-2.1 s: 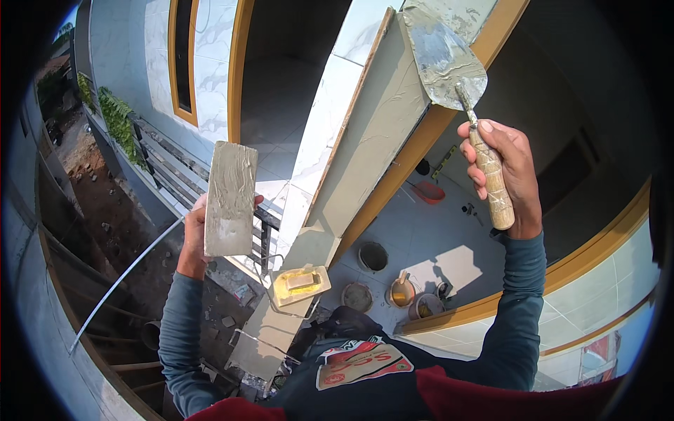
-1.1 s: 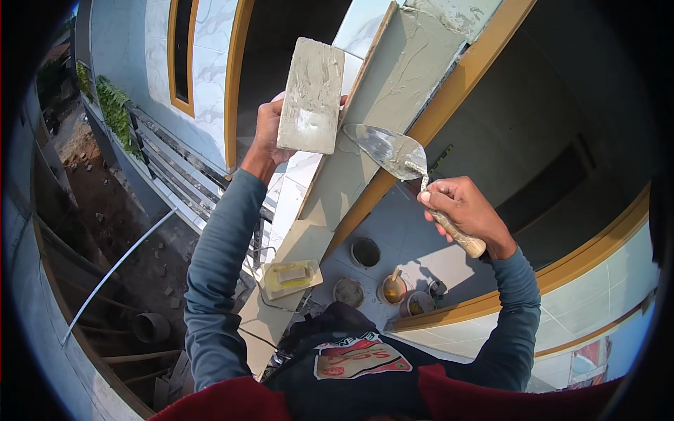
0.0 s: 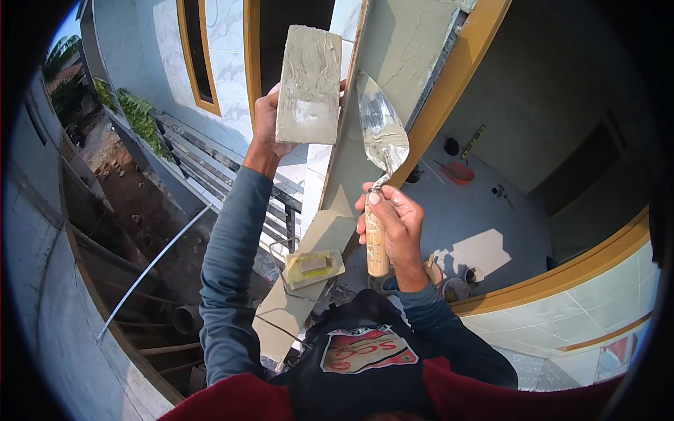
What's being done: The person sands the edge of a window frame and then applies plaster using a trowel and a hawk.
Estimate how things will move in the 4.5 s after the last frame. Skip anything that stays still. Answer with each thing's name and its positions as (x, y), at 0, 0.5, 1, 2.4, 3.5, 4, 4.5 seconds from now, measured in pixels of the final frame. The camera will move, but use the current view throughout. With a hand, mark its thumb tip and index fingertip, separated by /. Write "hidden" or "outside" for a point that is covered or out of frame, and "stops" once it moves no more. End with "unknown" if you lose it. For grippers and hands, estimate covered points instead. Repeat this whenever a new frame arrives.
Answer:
pointed steel trowel with wooden handle: (385, 162) (338, 163) (324, 154) (322, 152) (346, 151) (327, 143) (354, 148)
rectangular plaster-covered hawk: (310, 86) (300, 86) (297, 88) (294, 90) (298, 94) (299, 92) (306, 93)
left hand: (292, 90)/(316, 72) (268, 89)/(311, 73) (262, 90)/(304, 77) (260, 89)/(299, 72) (274, 93)/(313, 72) (277, 93)/(308, 77) (290, 91)/(325, 73)
right hand: (375, 194)/(365, 187) (320, 156)/(316, 170) (304, 148)/(303, 158) (294, 146)/(277, 151) (324, 157)/(318, 163) (310, 135)/(302, 148) (338, 147)/(327, 159)

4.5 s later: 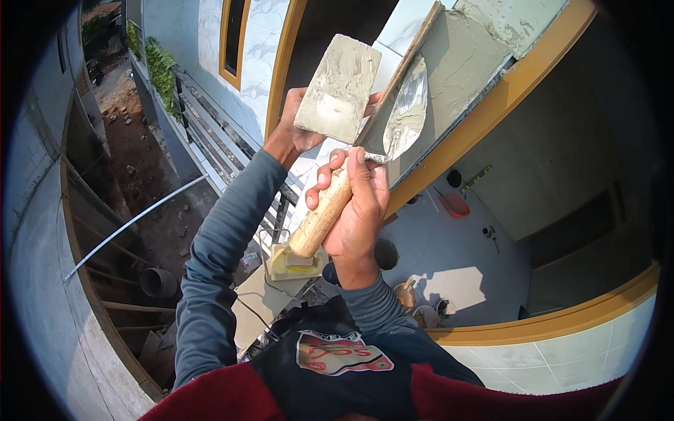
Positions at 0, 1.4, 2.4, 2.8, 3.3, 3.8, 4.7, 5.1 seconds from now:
pointed steel trowel with wooden handle: (377, 156) (340, 133) (334, 125) (337, 127) (422, 217) (420, 238) (398, 209) (338, 219)
rectangular plaster-covered hawk: (338, 89) (337, 83) (341, 82) (342, 83) (349, 90) (331, 101) (262, 161) (272, 187)
left hand: (324, 82)/(363, 75) (335, 90)/(368, 84) (327, 84)/(359, 79) (334, 87)/(366, 84) (333, 82)/(372, 72) (309, 97)/(342, 89) (238, 153)/(283, 146) (249, 165)/(287, 164)
right hand: (363, 151)/(347, 159) (358, 111)/(317, 118) (374, 93)/(327, 96) (377, 91)/(329, 101) (425, 229)/(404, 232) (404, 263)/(391, 258) (383, 255)/(374, 251) (378, 230)/(366, 253)

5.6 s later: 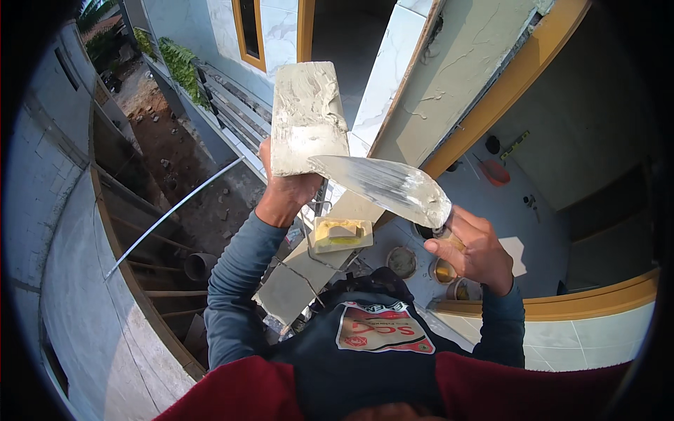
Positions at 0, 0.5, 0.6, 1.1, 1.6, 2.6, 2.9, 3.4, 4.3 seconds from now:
pointed steel trowel with wooden handle: (421, 205) (485, 128) (466, 109) (458, 135) (443, 103) (451, 183) (505, 139) (444, 101) (443, 87)
rectangular plaster-covered hawk: (309, 119) (333, 152) (328, 141) (327, 122) (332, 114) (299, 143) (296, 143) (314, 134) outside
left hand: (282, 124)/(316, 105) (299, 151)/(316, 132) (302, 150)/(315, 126) (304, 123)/(316, 102) (310, 114)/(321, 94) (275, 141)/(288, 127) (276, 142)/(288, 128) (292, 133)/(305, 114) outside
right hand: (431, 242)/(438, 224) (451, 163)/(453, 149) (450, 146)/(437, 133) (451, 158)/(431, 151) (437, 119)/(415, 117) (442, 216)/(439, 209) (484, 177)/(481, 180) (438, 131)/(421, 119) (433, 115)/(413, 105)

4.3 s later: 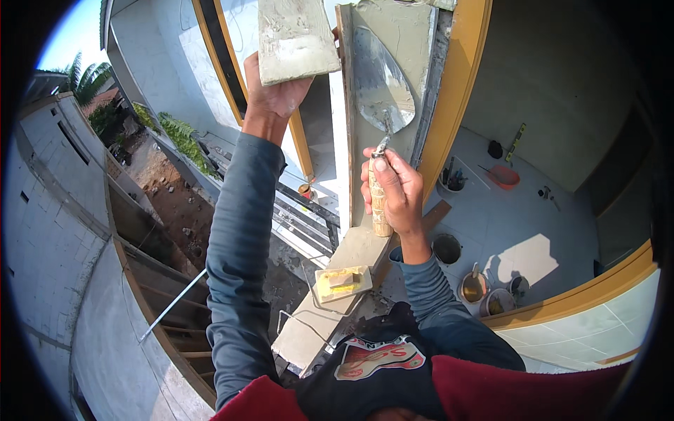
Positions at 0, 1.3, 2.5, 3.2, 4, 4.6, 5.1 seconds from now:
pointed steel trowel with wooden handle: (385, 128) (386, 128) (386, 155) (370, 178) (428, 217) (486, 100) (397, 130)
rectangular plaster-covered hawk: (297, 32) (287, 41) (284, 42) (283, 40) (301, 70) (276, 101) (309, 107)
left hand: (269, 38)/(300, 16) (261, 43)/(291, 23) (261, 46)/(287, 29) (259, 46)/(284, 26) (273, 65)/(301, 42) (259, 107)/(290, 82) (289, 108)/(319, 91)
right hand: (380, 161)/(365, 155) (374, 157)/(361, 151) (364, 186)/(356, 176) (356, 206)/(350, 198) (426, 245)/(428, 244) (488, 156)/(473, 145) (400, 159)/(384, 156)

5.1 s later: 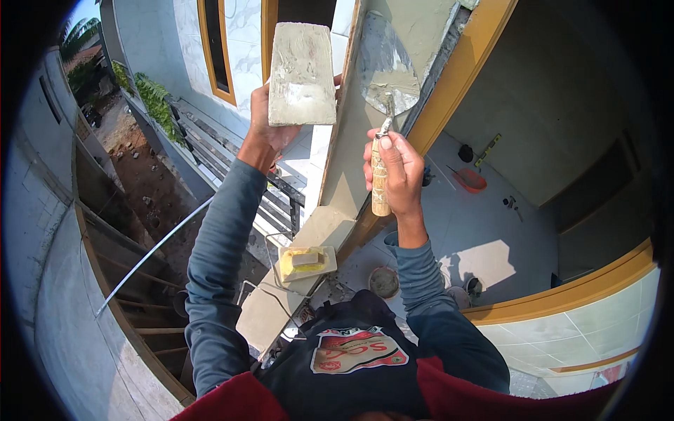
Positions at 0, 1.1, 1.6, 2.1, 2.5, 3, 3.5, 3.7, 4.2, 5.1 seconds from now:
pointed steel trowel with wooden handle: (389, 111) (398, 185) (418, 195) (446, 128) (499, 64) (419, 172) (476, 70) (521, 39) (413, 180) (436, 168)
rectangular plaster-covered hawk: (302, 75) (313, 76) (314, 74) (316, 76) (313, 76) (305, 84) (305, 90) (304, 89) (272, 110) (255, 133)
left hand: (282, 72)/(316, 61) (292, 70)/(324, 55) (294, 69)/(325, 54) (291, 71)/(324, 57) (291, 73)/(325, 61) (283, 79)/(317, 68) (281, 84)/(315, 72) (285, 86)/(315, 75) (250, 104)/(285, 91) (237, 125)/(267, 114)
right hand: (387, 138)/(370, 135) (400, 207)/(392, 207) (422, 214)/(422, 220) (458, 149)/(467, 175) (513, 102)/(492, 108) (428, 192)/(442, 213) (495, 90)/(504, 121) (536, 71)/(516, 85) (425, 201)/(414, 210) (438, 200)/(440, 213)

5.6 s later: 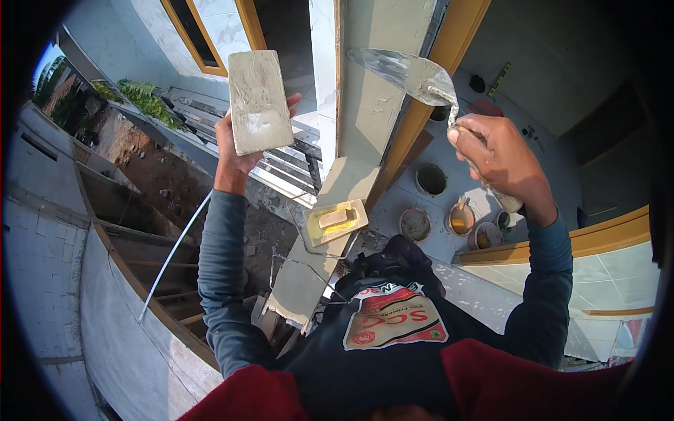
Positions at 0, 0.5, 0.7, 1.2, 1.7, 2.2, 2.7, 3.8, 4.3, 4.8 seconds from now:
pointed steel trowel with wooden handle: (447, 102) (439, 117) (409, 174) (485, 40) (370, 163) (407, 189) (397, 186) (416, 162) (466, 80) (382, 139)
rectangular plaster-covered hawk: (259, 102) (245, 115) (241, 126) (261, 129) (289, 147) (297, 161) (340, 203) (283, 120) (309, 105) (305, 109)
left hand: (238, 97)/(269, 79) (232, 115)/(256, 92) (227, 125)/(251, 102) (243, 134)/(261, 122) (258, 152)/(286, 134) (274, 169)/(300, 153) (342, 220)/(343, 189) (267, 123)/(285, 108) (292, 104)/(315, 89) (290, 109)/(317, 95)
right hand: (454, 137)/(467, 157) (448, 140)/(444, 158) (416, 194)/(421, 205) (482, 81)/(480, 77) (420, 156)/(405, 189) (434, 210)/(436, 195) (411, 207)/(414, 192) (419, 180)/(428, 180) (472, 128)/(467, 133) (384, 167)/(375, 162)

